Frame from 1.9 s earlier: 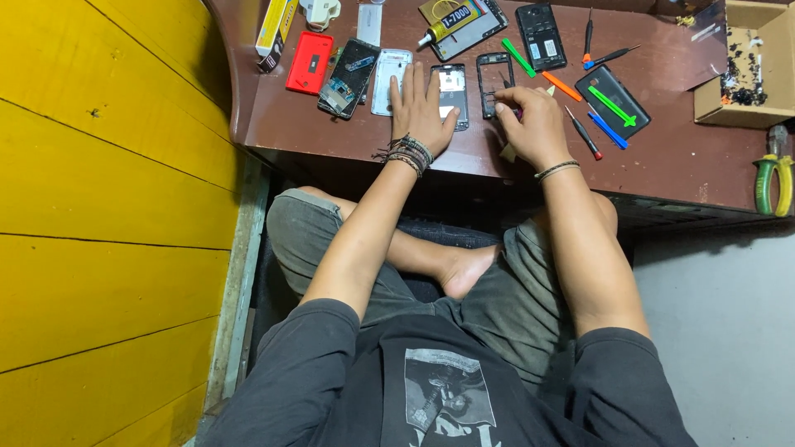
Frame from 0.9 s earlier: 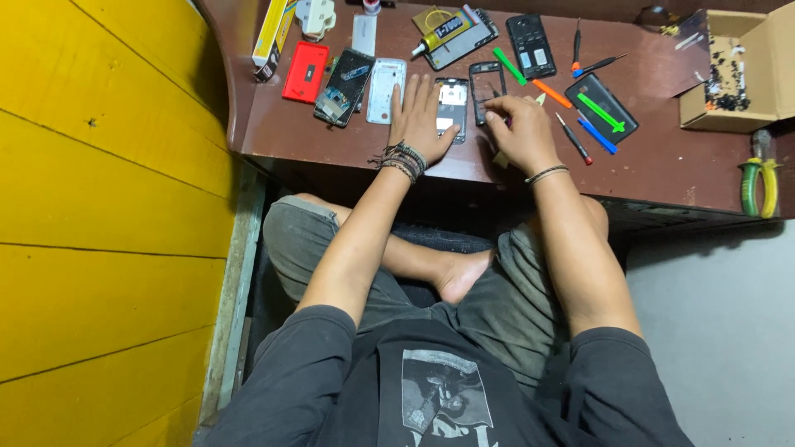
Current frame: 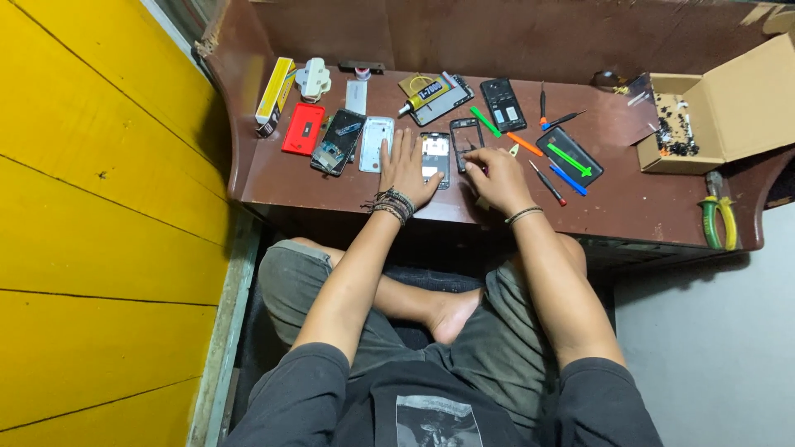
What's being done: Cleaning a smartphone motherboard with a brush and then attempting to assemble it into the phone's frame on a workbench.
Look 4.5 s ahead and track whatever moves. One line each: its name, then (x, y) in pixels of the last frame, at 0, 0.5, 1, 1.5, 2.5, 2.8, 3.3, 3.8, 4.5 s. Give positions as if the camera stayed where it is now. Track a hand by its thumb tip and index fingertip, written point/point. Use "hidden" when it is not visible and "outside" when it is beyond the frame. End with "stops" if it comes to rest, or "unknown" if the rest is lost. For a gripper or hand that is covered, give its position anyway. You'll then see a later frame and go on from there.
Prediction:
left hand: (442, 173)/(419, 139) (447, 183)/(437, 161) (443, 183)/(429, 178) (443, 182)/(430, 175) (418, 165)/(419, 160) (419, 184)/(420, 176) (418, 184)/(420, 178) (410, 182)/(414, 169) (417, 210)/(411, 184)
right hand: (468, 168)/(466, 158) (475, 159)/(473, 141) (480, 153)/(478, 137) (479, 155)/(477, 140) (490, 160)/(489, 144) (486, 158)/(483, 145) (484, 159)/(480, 149) (481, 159)/(477, 149) (462, 197)/(461, 157)

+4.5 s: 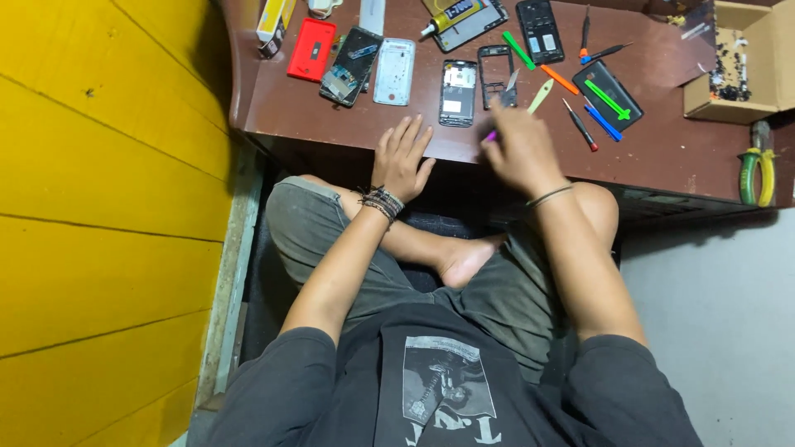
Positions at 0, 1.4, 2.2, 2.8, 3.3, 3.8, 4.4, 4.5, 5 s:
small blue circuit board: (364, 51) (364, 51) hidden hidden (416, 13) (373, 39) hidden hidden hidden
black screwdriver with purple cap: (499, 124) (468, 128) stops
left hand: (436, 158)/(432, 127) (437, 170)/(434, 134) (370, 54)/(371, 48) (370, 39)/(366, 39) (410, 11)/(409, 12) (364, 24)/(360, 23) (349, 92)/(346, 99) (352, 98)/(349, 105) (349, 102)/(345, 108)
right hand: (488, 146)/(492, 100) (478, 131)/(482, 115) (496, 127)/(498, 118) (490, 131)/(491, 121) (497, 128)/(496, 117) (494, 130)/(495, 120) (373, 135)/(383, 129) (375, 137)/(376, 122) (375, 120)/(376, 119)

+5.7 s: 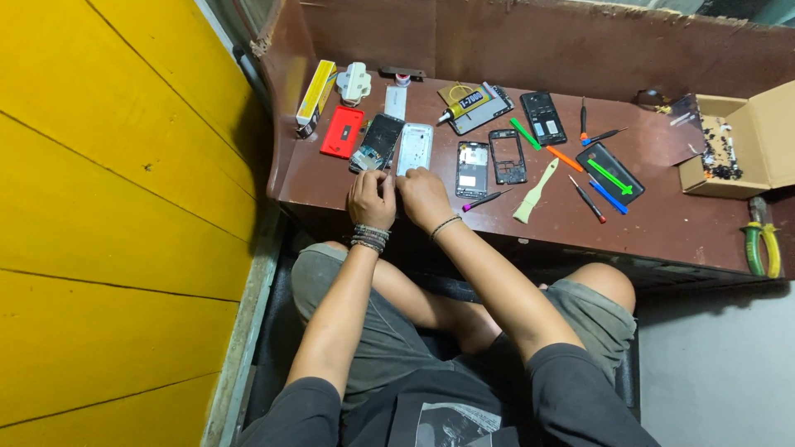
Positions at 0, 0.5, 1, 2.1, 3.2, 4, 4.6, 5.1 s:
pale green cleaning brush: (537, 190) (537, 190) (537, 190) (570, 167) (652, 164) (645, 159) (662, 164) (642, 170)
small blue circuit board: hidden hidden hidden (507, 157) (553, 153) (544, 161) (540, 158) (544, 154)
left hand: (389, 174)/(385, 179) (375, 175)/(372, 178) (368, 182)/(364, 182) (506, 152)/(500, 151) (552, 162)/(553, 141) (540, 173)/(546, 147) stops
right hand: (406, 185)/(400, 184) (406, 169)/(403, 165) (427, 133)/(427, 127) (553, 185)/(572, 175) (602, 156)/(615, 150) (595, 155)/(594, 145) (609, 158)/(609, 149) (586, 162)/(585, 157)

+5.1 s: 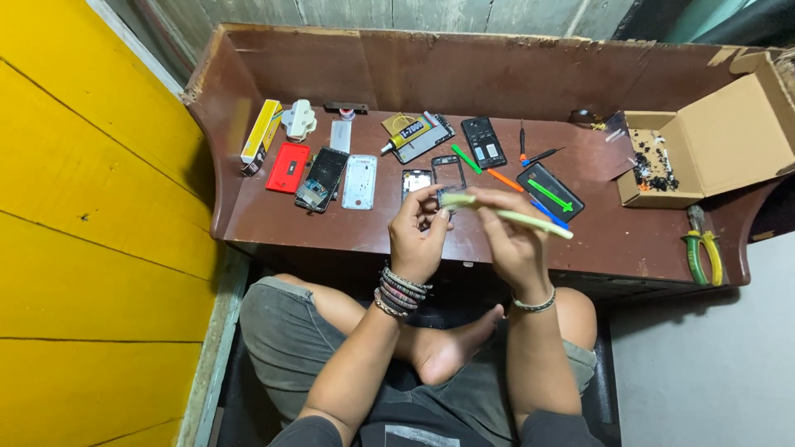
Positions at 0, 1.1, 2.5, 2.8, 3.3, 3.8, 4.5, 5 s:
pale green cleaning brush: (507, 215) (506, 218) (495, 219) (494, 235) (563, 229) (540, 235) (496, 237) (507, 227)
small blue circuit board: (445, 196) (431, 199) (443, 211) (447, 215) (444, 213) (440, 221) (426, 224) (434, 231)
left hand: (444, 212)/(442, 186) (434, 203)/(429, 203) (438, 215)/(432, 212) (444, 220)/(442, 206) (441, 225)/(436, 201) (438, 228)/(434, 210) (427, 228)/(428, 222) (428, 231)/(434, 226)
right hand: (473, 205)/(470, 200) (472, 207)/(473, 202) (461, 218)/(457, 201) (459, 215)/(456, 210) (526, 209)/(536, 200) (498, 211)/(503, 209) (462, 225)/(455, 218) (464, 218)/(460, 207)

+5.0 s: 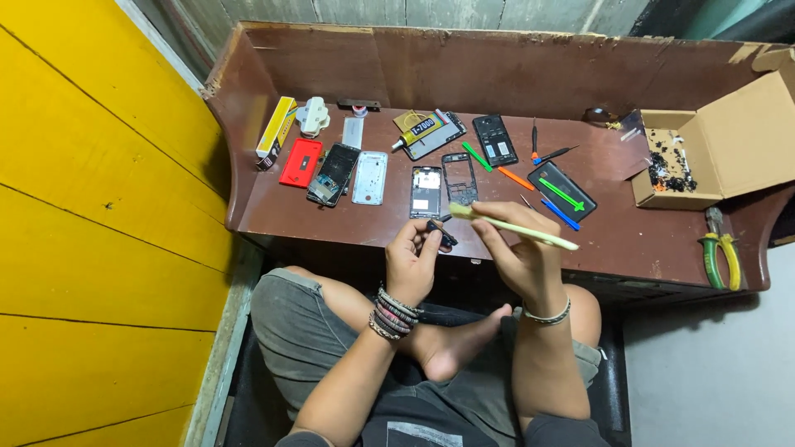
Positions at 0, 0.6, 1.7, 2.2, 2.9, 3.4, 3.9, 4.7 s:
pale green cleaning brush: (514, 228) (487, 226) (483, 230) (520, 228) (511, 227) (520, 233) (497, 241) (511, 241)
small blue circuit board: (442, 232) (443, 238) (423, 227) (429, 229) (432, 226) (431, 227) (430, 233) (438, 232)
left hand: (437, 231)/(442, 227) (434, 234)/(438, 224) (414, 229)/(423, 224) (411, 229)/(420, 223) (417, 229)/(426, 223) (416, 230)/(425, 224) (423, 230)/(432, 225) (432, 232)/(442, 226)
right hand: (471, 219)/(468, 208) (456, 225)/(446, 216) (459, 221)/(444, 214) (484, 216)/(473, 203) (481, 220)/(469, 207) (477, 225)/(467, 211) (463, 237)/(449, 226) (475, 238)/(458, 230)

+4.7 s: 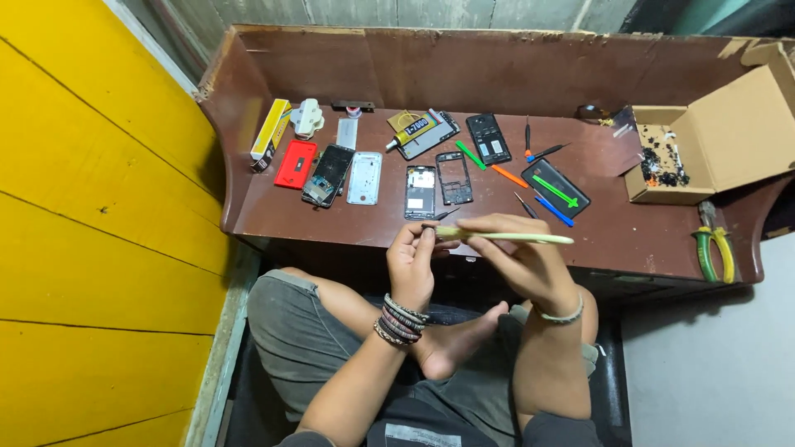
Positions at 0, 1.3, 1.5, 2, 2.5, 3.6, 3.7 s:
pale green cleaning brush: (504, 236) (503, 226) (487, 220) (464, 242) (461, 258) (449, 251) (463, 249)
small blue circuit board: (434, 230) (429, 217) (439, 218) (426, 226) (422, 234) (418, 207) (418, 207)
left hand: (427, 230)/(437, 224) (437, 211)/(447, 208) (439, 218)/(450, 214) (431, 233)/(432, 226) (428, 233)/(427, 224) (412, 216)/(409, 211) (412, 212)/(407, 207)
right hand: (469, 234)/(452, 226) (468, 227)/(463, 209) (459, 219)/(452, 207) (448, 225)/(441, 218) (445, 248)/(439, 238) (430, 241)/(423, 233) (442, 238)/(436, 230)

